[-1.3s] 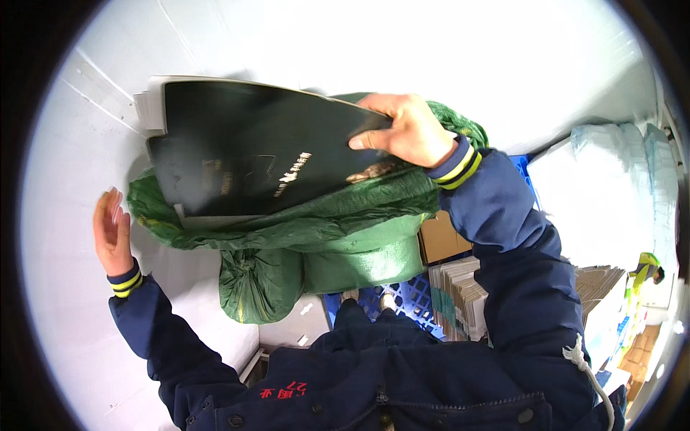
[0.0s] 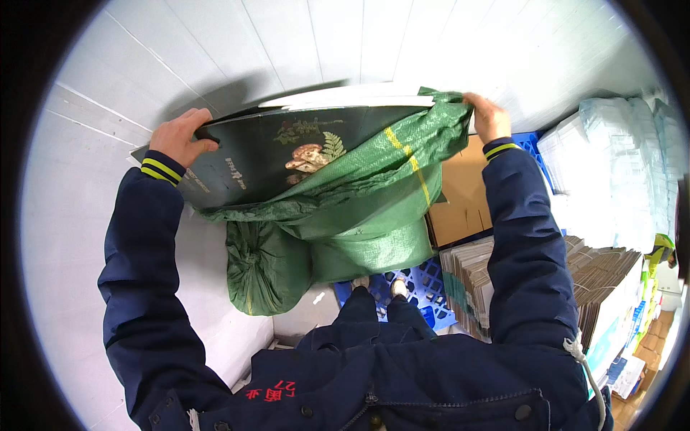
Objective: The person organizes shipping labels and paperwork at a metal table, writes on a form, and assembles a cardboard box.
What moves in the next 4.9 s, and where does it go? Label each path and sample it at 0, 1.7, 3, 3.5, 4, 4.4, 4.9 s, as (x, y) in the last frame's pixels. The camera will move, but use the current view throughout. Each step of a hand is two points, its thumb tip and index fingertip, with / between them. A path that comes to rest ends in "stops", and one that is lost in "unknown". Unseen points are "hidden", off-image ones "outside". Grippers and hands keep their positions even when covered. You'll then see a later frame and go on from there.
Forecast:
stack of flat green box blanks: (286, 151) (547, 388) outside outside outside (531, 419) (533, 418)
green mushroom-print gift box: hidden hidden hidden hidden outside (533, 419) (534, 418)
right hand: (476, 106)/(463, 96) (513, 414)/(516, 408) outside outside outside outside outside

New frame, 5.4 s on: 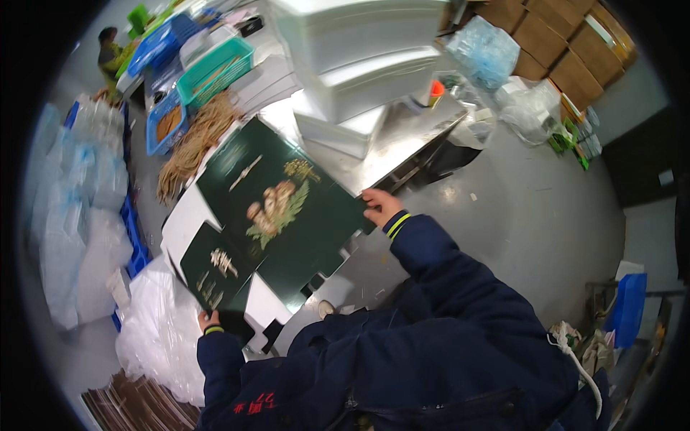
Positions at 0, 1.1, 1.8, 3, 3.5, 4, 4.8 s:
stack of flat green box blanks: (259, 226) hidden hidden hidden hidden (256, 123) (256, 123)
green mushroom-print gift box: (262, 221) hidden hidden hidden hidden (257, 121) (257, 121)
yellow sticker sheet: (266, 91) (266, 91) (266, 91) (420, 108) (426, 35) (314, 78) (307, 53)
yellow sticker sheet: (334, 39) (334, 39) (334, 39) (334, 39) (334, 39) (334, 39) (310, 30)
left hand: (224, 304)/(213, 303) (518, 147)/(517, 145) (511, 97)/(508, 96) (433, 111)/(435, 113) (433, 36)/(429, 34) (356, 58)/(354, 65) (343, 26)/(335, 34)
right hand: (376, 212)/(375, 195) (551, 202)/(549, 201) (534, 98)/(531, 97) (480, 62)/(478, 61) (475, 74)/(475, 74) (406, 37)/(405, 40) (328, 32)/(318, 38)

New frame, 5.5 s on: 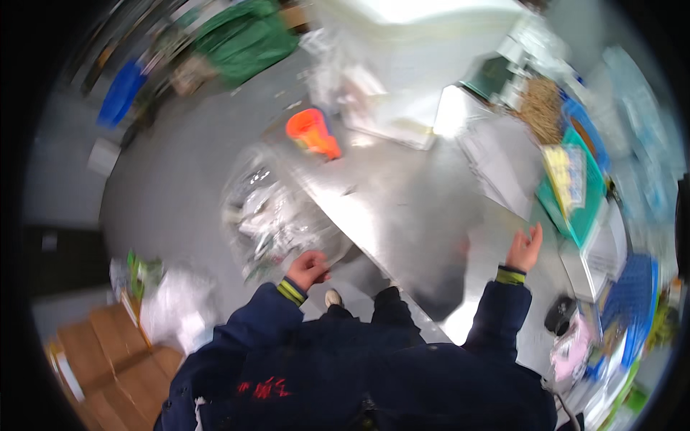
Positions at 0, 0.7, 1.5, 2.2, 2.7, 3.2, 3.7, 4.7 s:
green mushroom-print gift box: (491, 78) (491, 78) (491, 78) (453, 44) (455, 25) outside (544, 28) (490, 26)
left hand: (326, 266)/(325, 257) (76, 328)/(67, 328) (108, 132)/(109, 137) (263, 22)/(258, 25) outside outside outside unknown
right hand: (518, 231)/(534, 224) (185, 253)/(184, 249) (189, 140)/(191, 135) (385, 55)/(385, 61) (391, 7)/(391, 10) outside outside unknown

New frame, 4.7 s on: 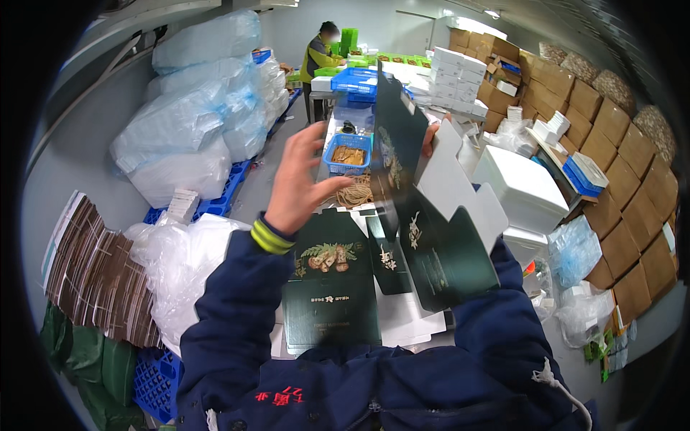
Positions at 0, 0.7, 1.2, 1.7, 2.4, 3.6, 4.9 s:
green mushroom-print gift box: (426, 205) (434, 232) (405, 223) (434, 217) (378, 222) (376, 213) (383, 233)
left hand: (346, 181)/(320, 125) (390, 332)/(389, 275) (423, 286)/(399, 268) (457, 246)/(440, 247) (336, 166)/(343, 152) (318, 204)/(328, 179) (340, 200)/(351, 197)
right hand: (453, 117)/(431, 145) (463, 125)/(449, 151) (427, 119)/(410, 129) (478, 204)/(482, 188) (433, 220)/(440, 201) (433, 214)/(439, 199) (424, 237)/(418, 213)

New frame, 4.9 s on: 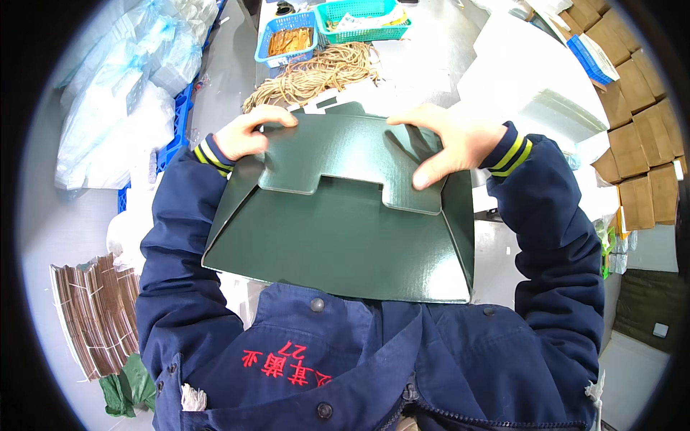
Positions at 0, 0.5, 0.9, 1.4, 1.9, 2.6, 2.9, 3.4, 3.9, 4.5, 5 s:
green mushroom-print gift box: (345, 205) (346, 217) (353, 213) (349, 210) (341, 162) (304, 114) (333, 132) (329, 150) (297, 139) (290, 144) (285, 142)
left hand: (271, 137)/(290, 121) (292, 200)/(307, 138) (304, 187)/(314, 135) (294, 175)/(292, 130) (151, 146)/(195, 127) (67, 195)/(74, 150) (296, 257)/(285, 231) (328, 252)/(329, 219) (321, 244)/(321, 234) (305, 246)/(309, 242) (301, 236)/(305, 231)
right hand: (419, 179)/(404, 128) (403, 213)/(380, 145) (401, 205)/(379, 143) (400, 180)/(406, 125) (479, 128)/(466, 97) (554, 48)/(508, 8) (443, 125)/(425, 128) (421, 123)/(411, 134) (367, 75)/(367, 79) (316, 62)/(312, 60) (312, 59)/(316, 57)

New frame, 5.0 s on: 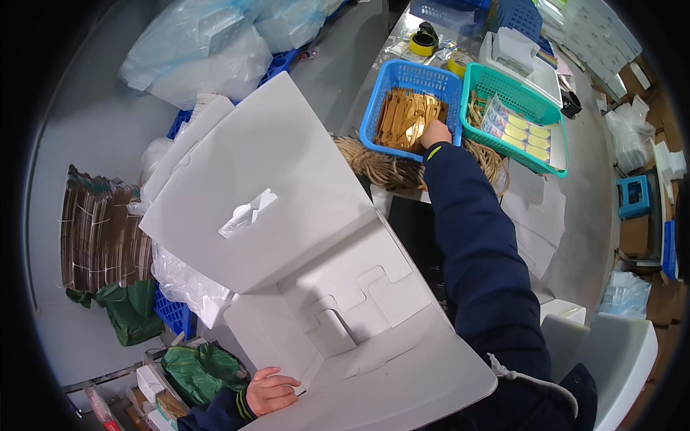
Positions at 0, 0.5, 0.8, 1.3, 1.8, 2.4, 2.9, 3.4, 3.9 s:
green mushroom-print gift box: (323, 280) (324, 282) (323, 285) (323, 284) (324, 281) (309, 305) (316, 395) stops
gold plastic handle strap: hidden hidden hidden (424, 95) (442, 89) (480, 78) hidden hidden outside
gold slotted handle plate: hidden hidden hidden hidden hidden (442, 80) hidden hidden (258, 424)
right hand: (426, 132)/(431, 131) (428, 132)/(432, 133) (428, 131)/(433, 131) (427, 119)/(436, 122) (392, 130)/(407, 125) (458, 107)/(460, 113) unknown

